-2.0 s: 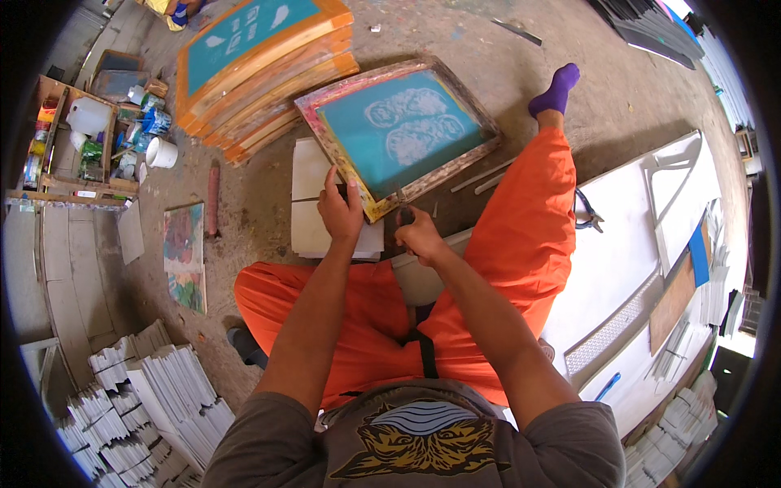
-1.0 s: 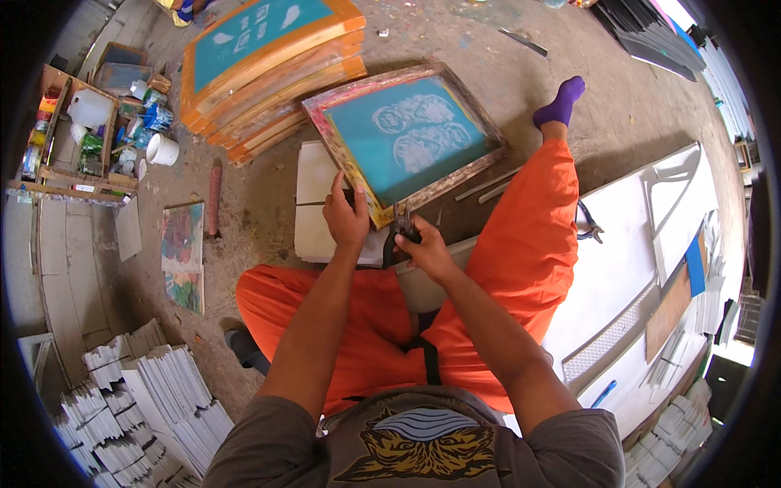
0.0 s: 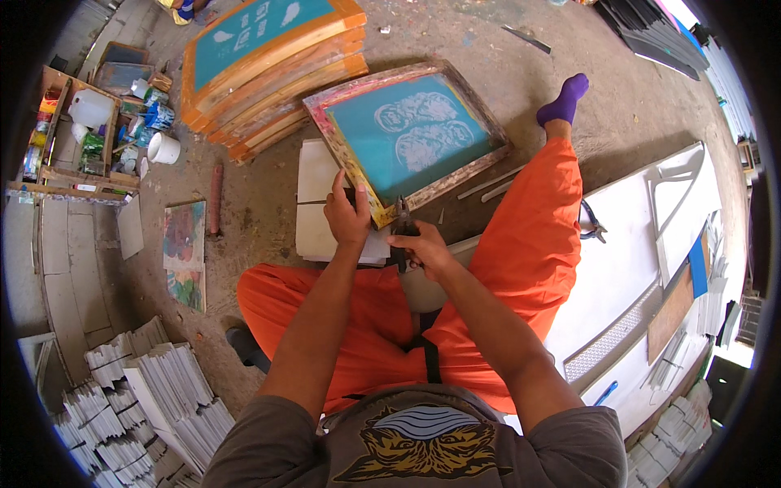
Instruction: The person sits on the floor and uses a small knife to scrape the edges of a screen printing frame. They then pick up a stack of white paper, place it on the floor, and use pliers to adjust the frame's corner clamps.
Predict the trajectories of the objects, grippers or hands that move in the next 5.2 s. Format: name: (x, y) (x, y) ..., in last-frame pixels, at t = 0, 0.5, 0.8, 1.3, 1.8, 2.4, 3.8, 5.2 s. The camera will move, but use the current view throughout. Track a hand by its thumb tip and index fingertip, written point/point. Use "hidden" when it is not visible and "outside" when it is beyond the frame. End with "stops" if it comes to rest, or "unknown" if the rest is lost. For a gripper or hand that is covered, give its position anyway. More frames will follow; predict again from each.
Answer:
black-handled pliers: (404, 228) (402, 225) (405, 225) (405, 221) (409, 218) (432, 255) (433, 243) (432, 230)
left hand: (363, 186)/(344, 170) (363, 186)/(343, 170) (363, 186)/(343, 169) (363, 186)/(344, 169) (362, 186)/(343, 170) (355, 176)/(337, 163) (415, 179)/(416, 178) (403, 210)/(401, 194)
right hand: (389, 235)/(397, 233) (390, 230)/(397, 234) (391, 243)/(407, 227) (408, 239)/(422, 218) (413, 236)/(414, 222) (419, 268)/(428, 252) (422, 257)/(434, 238) (427, 222)/(428, 231)

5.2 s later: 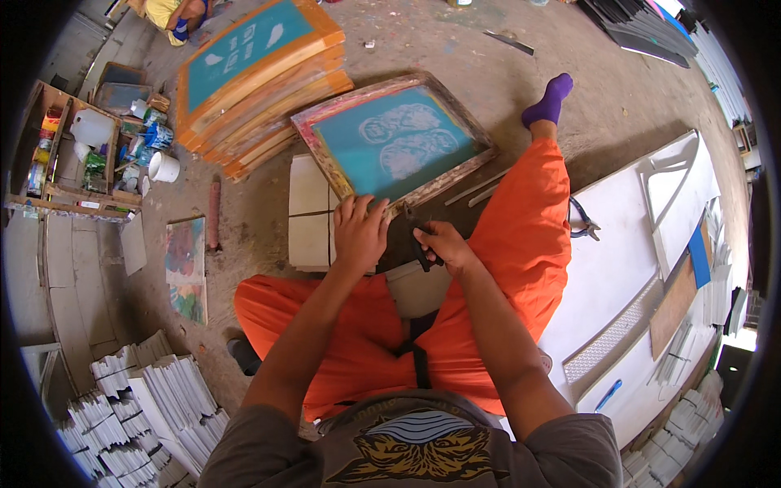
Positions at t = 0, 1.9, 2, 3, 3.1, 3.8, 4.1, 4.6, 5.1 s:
black-handled pliers: (419, 237) (423, 229) (424, 231) (402, 234) (401, 234) (398, 227) (402, 223) (405, 221) (430, 211)
left hand: (388, 219)/(385, 203) (400, 207)/(394, 207) (399, 205)/(392, 205) (406, 235)/(401, 242) (405, 235)/(401, 242) (398, 254)/(394, 246) (387, 234)/(385, 214) (389, 224)/(388, 206) (392, 221)/(388, 205)
right hand: (413, 230)/(415, 238) (421, 224)/(422, 231) (421, 223)/(421, 231) (406, 227)/(407, 233) (406, 227)/(407, 233) (387, 230)/(415, 219) (396, 233)/(418, 219) (408, 244)/(417, 225) (412, 224)/(417, 211)

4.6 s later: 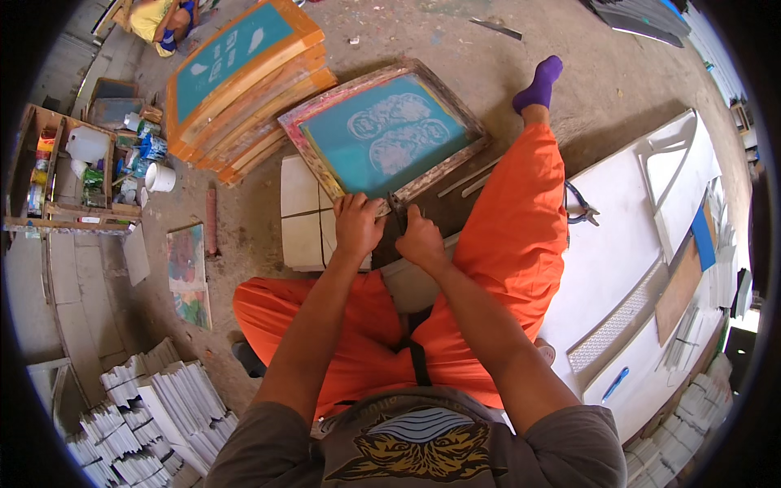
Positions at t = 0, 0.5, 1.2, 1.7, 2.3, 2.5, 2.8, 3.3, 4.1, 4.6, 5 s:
black-handled pliers: (399, 215) (423, 203) (416, 226) (411, 225) stops
left hand: (383, 219)/(381, 200) (386, 216)/(381, 200) (383, 198)/(382, 195) (380, 196)/(377, 189) (387, 195)/(378, 185) (389, 213)/(385, 192) (388, 219)/(387, 203) (378, 197)/(375, 194) (392, 200)/(386, 197) (391, 197)/(383, 197) (387, 183)/(374, 190)
right hand: (404, 238)/(412, 218) (406, 218)/(411, 205) (402, 222)/(409, 222) (399, 227)/(405, 224) (401, 231)/(406, 233) stops

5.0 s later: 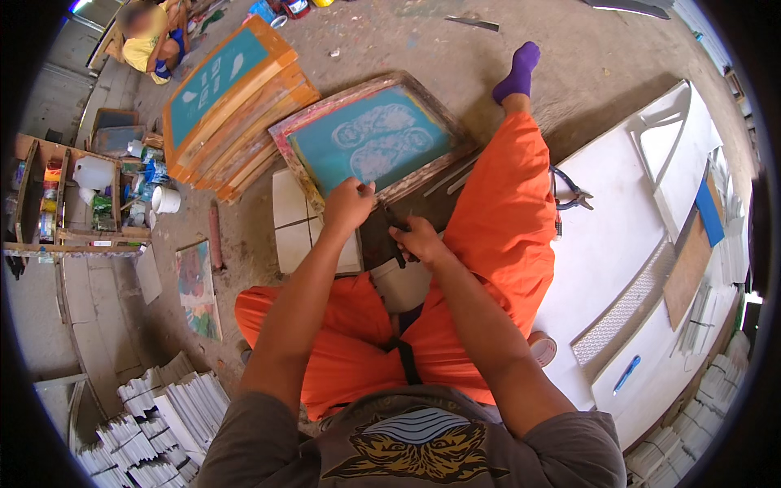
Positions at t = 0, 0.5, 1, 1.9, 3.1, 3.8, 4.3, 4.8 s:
black-handled pliers: (397, 228) (387, 226) (390, 222) (393, 220) (402, 209) (402, 205) (418, 197) (422, 234)
left hand: (372, 187)/(361, 195) (386, 229)/(386, 236) (393, 223)/(396, 229) (397, 220)/(394, 220) (369, 222)/(356, 211) (370, 222)/(356, 210) stops
right hand: (390, 230)/(395, 233) (390, 223)/(395, 219) (398, 213)/(404, 206) (411, 230)/(403, 199) (414, 216)/(411, 205) (415, 215)/(410, 203) (419, 215)/(416, 205) (415, 240)/(419, 221)

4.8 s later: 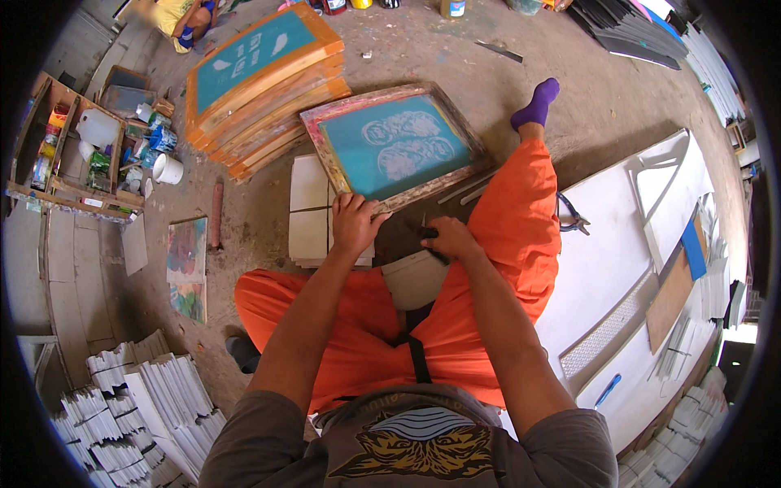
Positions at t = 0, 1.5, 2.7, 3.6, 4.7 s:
black-handled pliers: (430, 240) (410, 216) stops
left hand: (386, 217)/(376, 204) (386, 186)/(383, 182) (382, 185)/(386, 185) (385, 185)/(384, 182) (398, 248)/(392, 242)
right hand: (422, 244)/(427, 228) (410, 217)/(418, 210) (407, 220)/(416, 214) (407, 220)/(415, 217) (408, 231)/(423, 210)

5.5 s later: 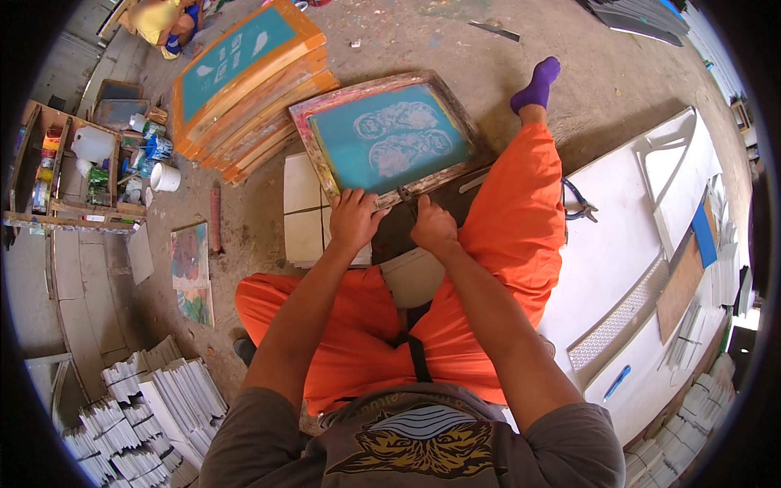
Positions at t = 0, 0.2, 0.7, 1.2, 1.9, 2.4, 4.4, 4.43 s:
black-handled pliers: (411, 209) (412, 209) (416, 223) (408, 220) (411, 225) (412, 227) (400, 205) (399, 205)
left hand: (385, 211)/(374, 197) (384, 212)/(374, 198) (388, 210)/(375, 193) (387, 211)/(375, 194) (391, 193)/(388, 188) (386, 190)/(383, 186) (382, 194)/(377, 193) (382, 194)/(377, 193)
right hand: (418, 226)/(426, 208) (418, 225)/(424, 210) (410, 229)/(413, 214) (405, 212)/(407, 214) (409, 215)/(413, 224) (409, 218)/(415, 225) (392, 218)/(415, 190) (392, 218)/(415, 190)

